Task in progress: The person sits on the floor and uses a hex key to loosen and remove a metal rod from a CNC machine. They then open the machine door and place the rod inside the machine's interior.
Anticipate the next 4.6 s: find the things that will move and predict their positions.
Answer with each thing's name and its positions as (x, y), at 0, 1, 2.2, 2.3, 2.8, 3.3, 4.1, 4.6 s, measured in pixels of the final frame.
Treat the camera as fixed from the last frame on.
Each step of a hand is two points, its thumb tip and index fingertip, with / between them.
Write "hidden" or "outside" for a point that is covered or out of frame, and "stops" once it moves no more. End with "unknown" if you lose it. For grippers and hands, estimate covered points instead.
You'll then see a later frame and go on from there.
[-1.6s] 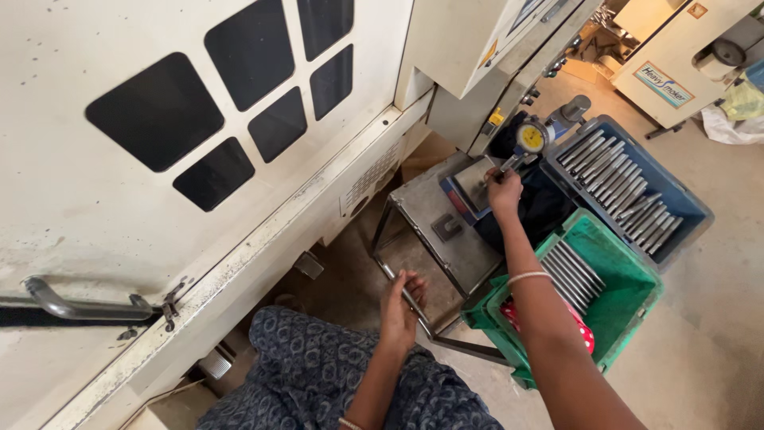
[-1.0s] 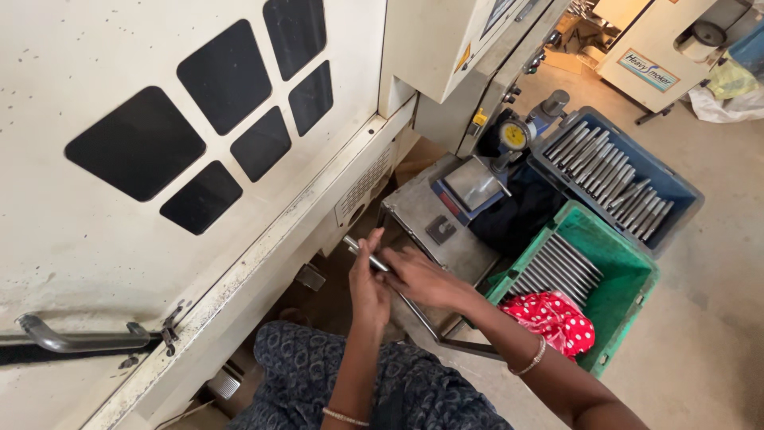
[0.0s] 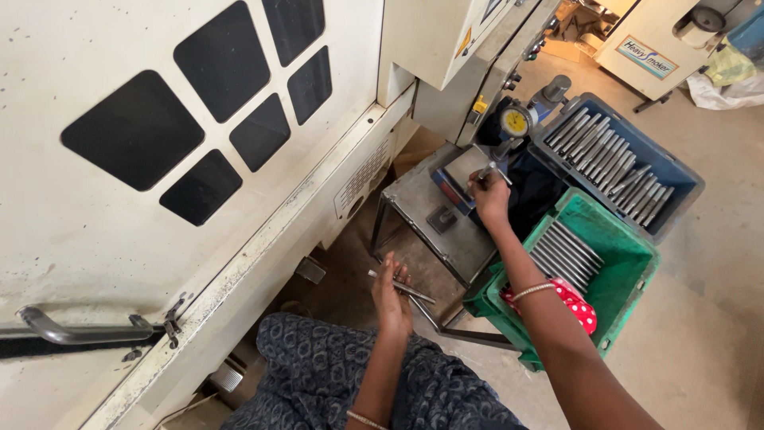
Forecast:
machined steel rod: (483, 176) (496, 158) (429, 237) (452, 222) (471, 197) stops
machined steel rod: (402, 287) (404, 288) (415, 236) (439, 220) (463, 198) stops
left hand: (388, 262)/(392, 254) (393, 265)/(395, 255) (404, 219)/(371, 198) (413, 213)/(396, 197) (446, 221)/(442, 203) (441, 240)/(436, 212) (452, 230)/(438, 213) (446, 221)/(439, 210)
right hand: (471, 184)/(474, 179) (484, 163)/(489, 160) (420, 237)/(415, 233) (442, 226)/(440, 223) (461, 198)/(463, 198) stops

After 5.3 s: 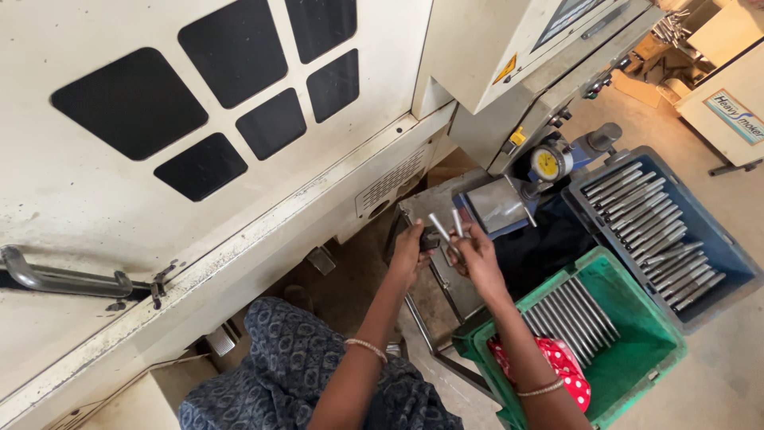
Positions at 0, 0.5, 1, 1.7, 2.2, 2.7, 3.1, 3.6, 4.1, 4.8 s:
machined steel rod: (460, 232) (444, 243) (449, 254) (445, 249) (437, 254) (503, 247) (501, 255) (497, 249) (437, 264) (410, 269)
machined steel rod: (445, 236) (426, 245) (433, 253) (433, 259) (417, 260) (496, 240) (495, 250) (492, 242) (426, 267) (390, 274)
dark U-shaped snap gauge: (429, 240) (419, 247) (426, 250) (413, 257) (417, 260) (416, 241) (449, 228) stops
grey U-shaped snap gauge: hidden hidden hidden hidden hidden (455, 249) (448, 259) (439, 270) (385, 270) (367, 287)
left hand: (419, 222)/(428, 233) (421, 224)/(423, 244) (429, 224)/(429, 242) (407, 235)/(417, 247) (416, 235)/(424, 253) (404, 230)/(408, 234) (453, 267)/(446, 228) (448, 289)/(454, 281) (384, 259)/(395, 271) (378, 259)/(390, 281)
right hand: (454, 239)/(452, 235) (437, 254)/(437, 249) (429, 263)/(431, 262) (436, 254)/(440, 260) (424, 266)/(431, 262) (489, 227)/(493, 234) (495, 241)/(494, 234) (492, 240)/(492, 228) (433, 264)/(428, 259) (409, 283)/(406, 265)

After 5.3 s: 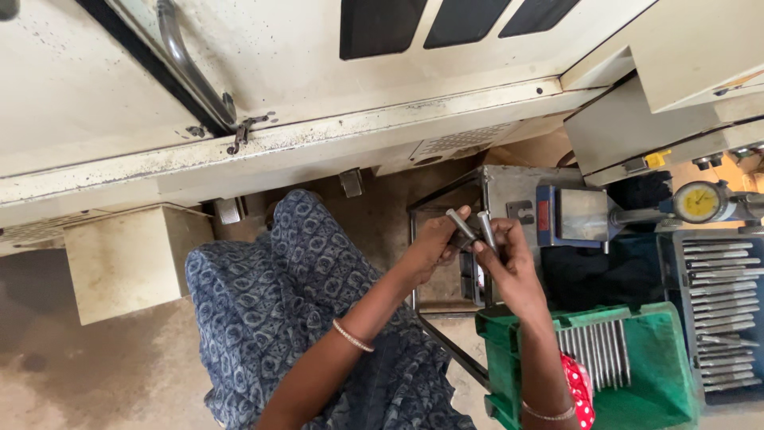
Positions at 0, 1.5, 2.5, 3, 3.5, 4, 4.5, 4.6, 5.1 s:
machined steel rod: (488, 235) (444, 255) (447, 248) (443, 252) (481, 232) (564, 260) (593, 265) (650, 277) hidden
machined steel rod: (464, 228) (466, 227) (458, 230) (476, 238) (493, 222) (562, 249) (593, 254) (653, 267) hidden
grey U-shaped snap gauge: (463, 235) (462, 233) (459, 234) (465, 228) (482, 225) (522, 237) stops
left hand: (463, 209)/(462, 238) (458, 207)/(465, 230) (457, 204)/(458, 236) (458, 208)/(471, 220) (480, 200)/(508, 208) (508, 223)/(495, 233) (518, 233)/(517, 227) (529, 242)/(528, 239) (619, 362)/(624, 345)
right hand: (477, 245)/(488, 230) (472, 247)/(482, 227) (471, 255)/(472, 236) (478, 242)/(482, 255) (478, 231)/(479, 227) (563, 247)/(558, 244) (594, 256)/(591, 250) (654, 270)/(647, 265) (751, 316)/(750, 319)

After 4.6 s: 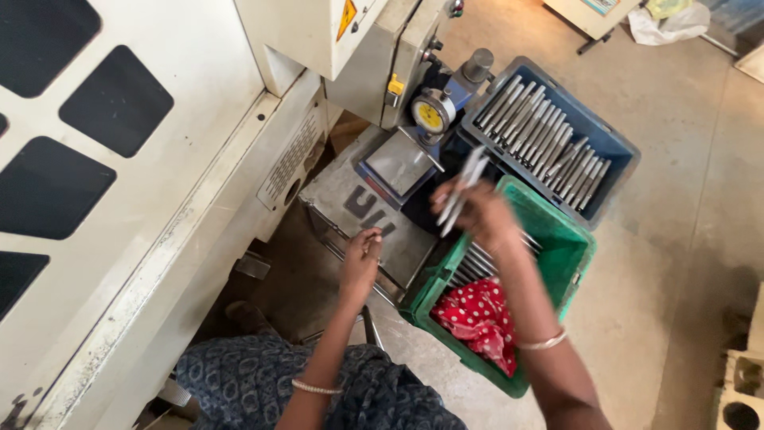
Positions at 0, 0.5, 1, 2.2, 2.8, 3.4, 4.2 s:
bunch of steel rod blanks: hidden hidden hidden (509, 226) (335, 317) outside outside
left hand: (377, 240)/(378, 235) (488, 294)/(481, 275) (505, 340)/(486, 327) (507, 345)/(489, 335) (354, 356)/(306, 340) outside outside
right hand: (462, 189)/(455, 188) (563, 144)/(567, 144) (497, 261)/(498, 244) (508, 234)/(508, 229) (341, 265)/(325, 274) outside outside

